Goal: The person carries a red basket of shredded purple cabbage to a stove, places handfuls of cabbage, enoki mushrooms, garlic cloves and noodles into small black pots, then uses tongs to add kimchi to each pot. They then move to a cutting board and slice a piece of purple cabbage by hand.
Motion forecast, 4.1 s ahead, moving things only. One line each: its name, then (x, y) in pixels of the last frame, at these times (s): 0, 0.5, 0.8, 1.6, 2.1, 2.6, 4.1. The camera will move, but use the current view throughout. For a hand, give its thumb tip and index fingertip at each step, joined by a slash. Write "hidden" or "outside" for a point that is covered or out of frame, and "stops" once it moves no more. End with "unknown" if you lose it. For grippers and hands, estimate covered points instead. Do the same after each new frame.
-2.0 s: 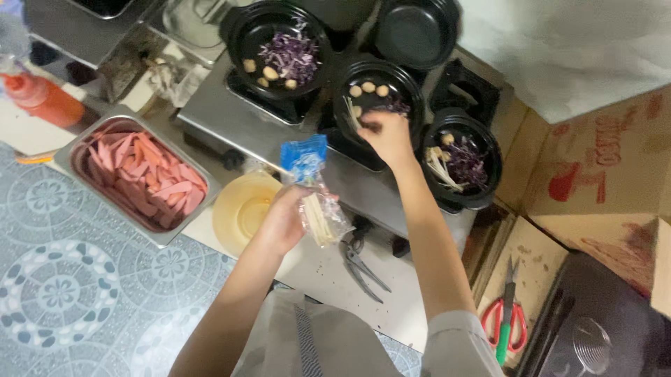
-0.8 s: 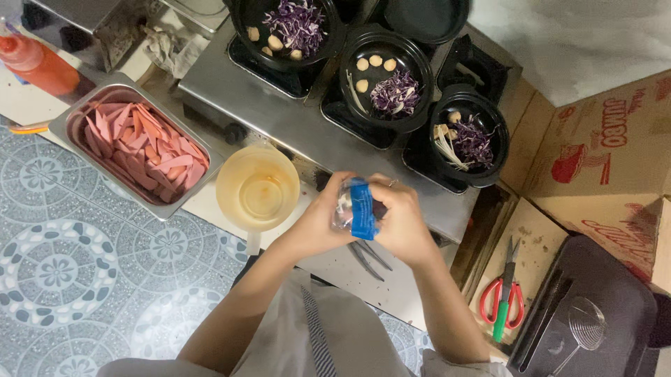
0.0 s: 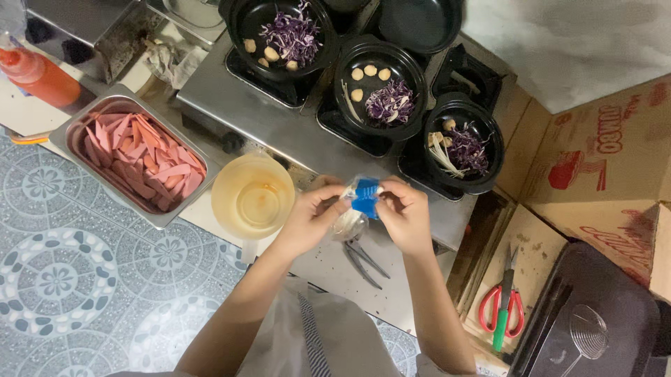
clear and blue plastic mushroom bag: (358, 205) (356, 197) (362, 200) (363, 198) (353, 191) (324, 167) (219, 120)
large bunch of enoki mushrooms: hidden hidden hidden hidden (370, 193) (384, 139) (274, 34)
left hand: (349, 204)/(354, 193) (346, 191)/(350, 180) (353, 200)/(356, 191) (350, 196)/(355, 193) (342, 186)/(348, 184) (314, 161)/(317, 158) (206, 115)/(213, 112)
right hand: (374, 200)/(369, 191) (373, 191)/(373, 181) (367, 196)/(367, 186) (369, 196)/(368, 187) (379, 191)/(380, 187) (422, 136)/(426, 129) (282, 55)/(282, 47)

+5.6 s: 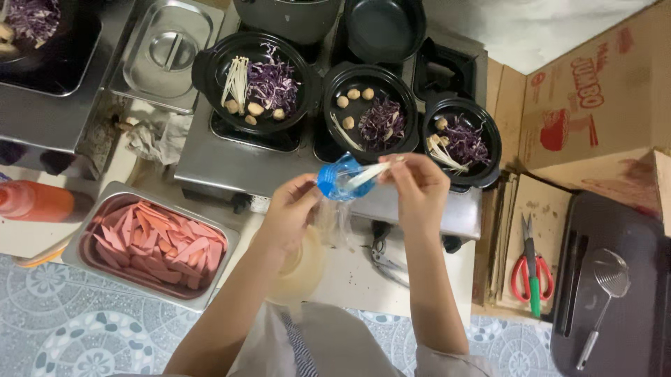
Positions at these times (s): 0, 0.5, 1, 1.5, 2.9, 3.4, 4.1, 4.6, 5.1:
clear and blue plastic mushroom bag: (340, 193) (305, 184) (323, 189) (335, 203) (327, 184) (286, 172) (293, 178) (302, 178) (340, 206)
small bunch of enoki mushrooms: (368, 174) (340, 124) (338, 125) (338, 125) (338, 125) hidden hidden hidden hidden
small bunch of enoki mushrooms: hidden hidden hidden hidden (353, 175) (343, 119) (345, 128) (336, 119) (336, 119)
left hand: (321, 188)/(325, 182) (284, 185)/(288, 179) (304, 190)/(306, 181) (326, 209)/(327, 197) (313, 181)/(316, 178) (267, 167)/(273, 163) (276, 173)/(276, 173) (278, 169)/(291, 161) (307, 212)/(300, 195)
right hand: (397, 164)/(393, 160) (352, 129)/(352, 124) (328, 191)/(330, 179) (335, 199)/(338, 190) (366, 174)/(363, 169) (357, 124)/(360, 119) (361, 135)/(358, 129) (337, 152)/(335, 139) (354, 226)/(367, 205)

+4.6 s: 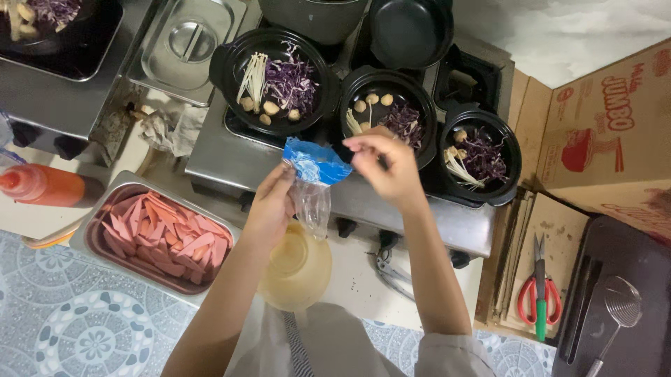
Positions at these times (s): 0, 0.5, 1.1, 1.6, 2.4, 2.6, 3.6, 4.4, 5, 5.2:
clear and blue plastic mushroom bag: (313, 180) (351, 209) (310, 223) (175, 253) outside outside outside outside outside outside
left hand: (289, 169)/(303, 161) (316, 217)/(310, 198) (264, 234)/(269, 232) (45, 341)/(56, 343) outside outside outside outside outside outside
right hand: (352, 158)/(351, 145) (363, 234)/(378, 214) (302, 274)/(299, 264) (73, 344)/(59, 341) outside outside outside outside outside outside

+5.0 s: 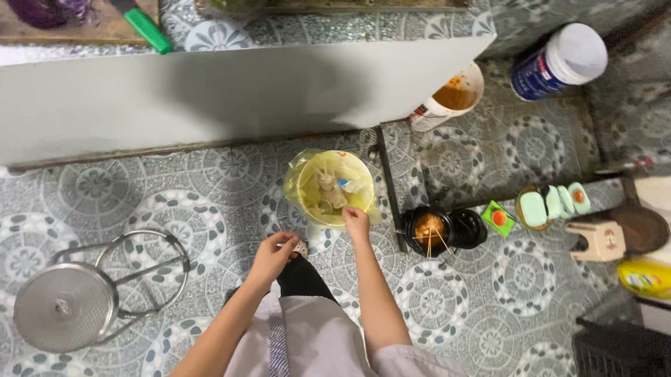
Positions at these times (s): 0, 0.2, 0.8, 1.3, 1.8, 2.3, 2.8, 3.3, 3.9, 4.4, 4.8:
left hand: (298, 237)/(300, 237) (282, 220)/(301, 229) outside/(132, 341) outside outside outside outside outside outside outside outside
right hand: (338, 199)/(342, 198) (328, 197)/(319, 202) (176, 330)/(161, 279) outside outside outside outside outside outside outside outside

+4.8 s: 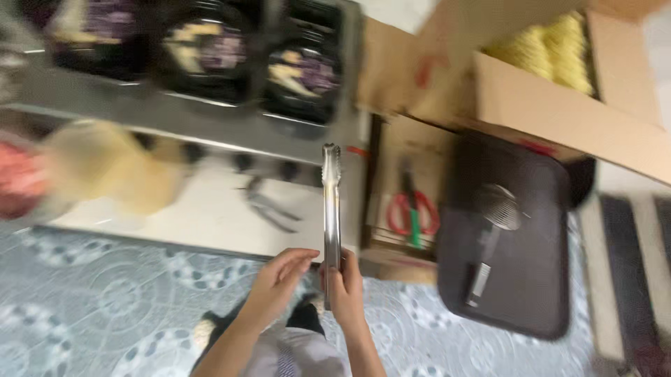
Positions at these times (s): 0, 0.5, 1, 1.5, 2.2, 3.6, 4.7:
metal tongs: (331, 222) outside outside (17, 104) outside (51, 44) (3, 24)
left hand: (305, 262)/(315, 256) outside/(9, 280) outside (93, 60)/(87, 47) (92, 23)/(89, 23) outside (37, 151)/(55, 134)
right hand: (335, 267)/(333, 250) (59, 262)/(56, 248) (34, 164)/(38, 161) (67, 158)/(84, 154) (48, 136)/(56, 131) (90, 79)/(107, 72) (90, 101)/(106, 88)

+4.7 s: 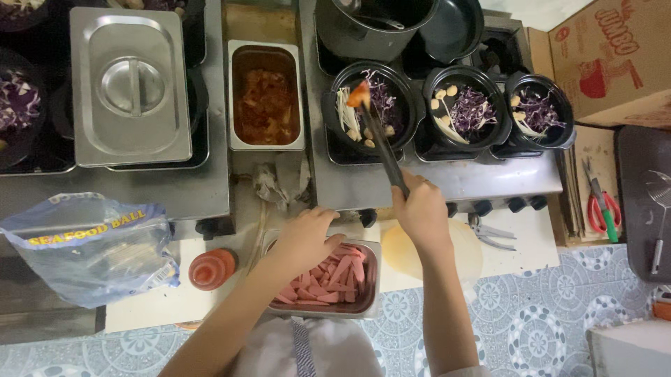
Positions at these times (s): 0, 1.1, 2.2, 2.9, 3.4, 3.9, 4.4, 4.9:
metal tongs: (386, 152) (299, 143) (306, 140) (306, 136) (305, 122) (306, 114) (287, 122) (302, 129)
left hand: (340, 237)/(335, 216) (282, 223)/(270, 201) (285, 220)/(272, 199) (286, 222)/(274, 201) (282, 216)/(268, 197) (278, 218)/(263, 198) (272, 219)/(258, 200) (278, 219)/(264, 198)
right hand: (396, 187)/(399, 170) (311, 150)/(318, 146) (317, 147)/(317, 147) (312, 145)/(320, 142) (323, 137)/(323, 131) (317, 138)/(327, 130) (297, 135)/(301, 133) (313, 155)/(316, 138)

